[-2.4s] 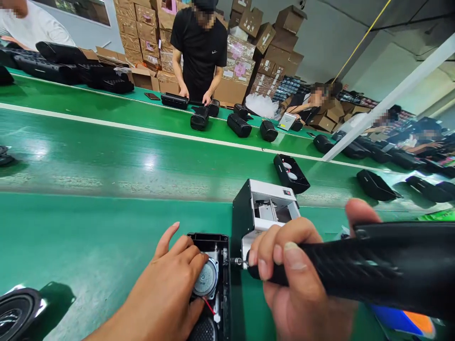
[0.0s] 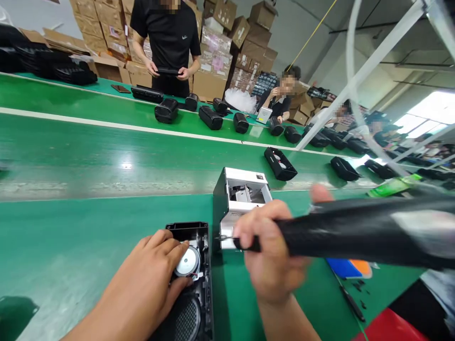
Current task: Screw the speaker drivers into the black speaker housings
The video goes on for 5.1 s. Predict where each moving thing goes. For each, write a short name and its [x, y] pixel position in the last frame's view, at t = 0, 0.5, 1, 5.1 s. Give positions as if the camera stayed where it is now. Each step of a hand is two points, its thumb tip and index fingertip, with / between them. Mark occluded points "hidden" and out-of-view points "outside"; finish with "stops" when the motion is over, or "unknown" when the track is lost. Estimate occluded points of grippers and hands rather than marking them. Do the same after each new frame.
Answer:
black electric screwdriver: [352, 232] [342, 221] [277, 302] hidden
right hand: [255, 216]/[293, 195] [265, 217]/[300, 194] [241, 288]/[240, 317] outside

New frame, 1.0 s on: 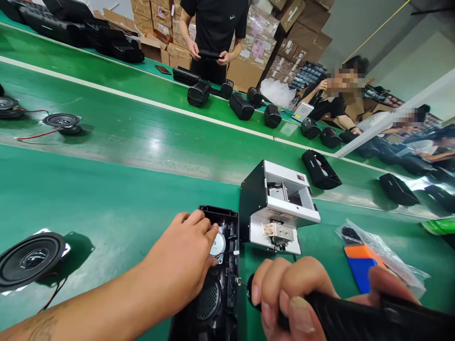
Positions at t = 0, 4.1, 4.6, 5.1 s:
black electric screwdriver: [355, 320] hidden hidden outside
round speaker driver with red wire: [32, 260] hidden [212, 311] [210, 306]

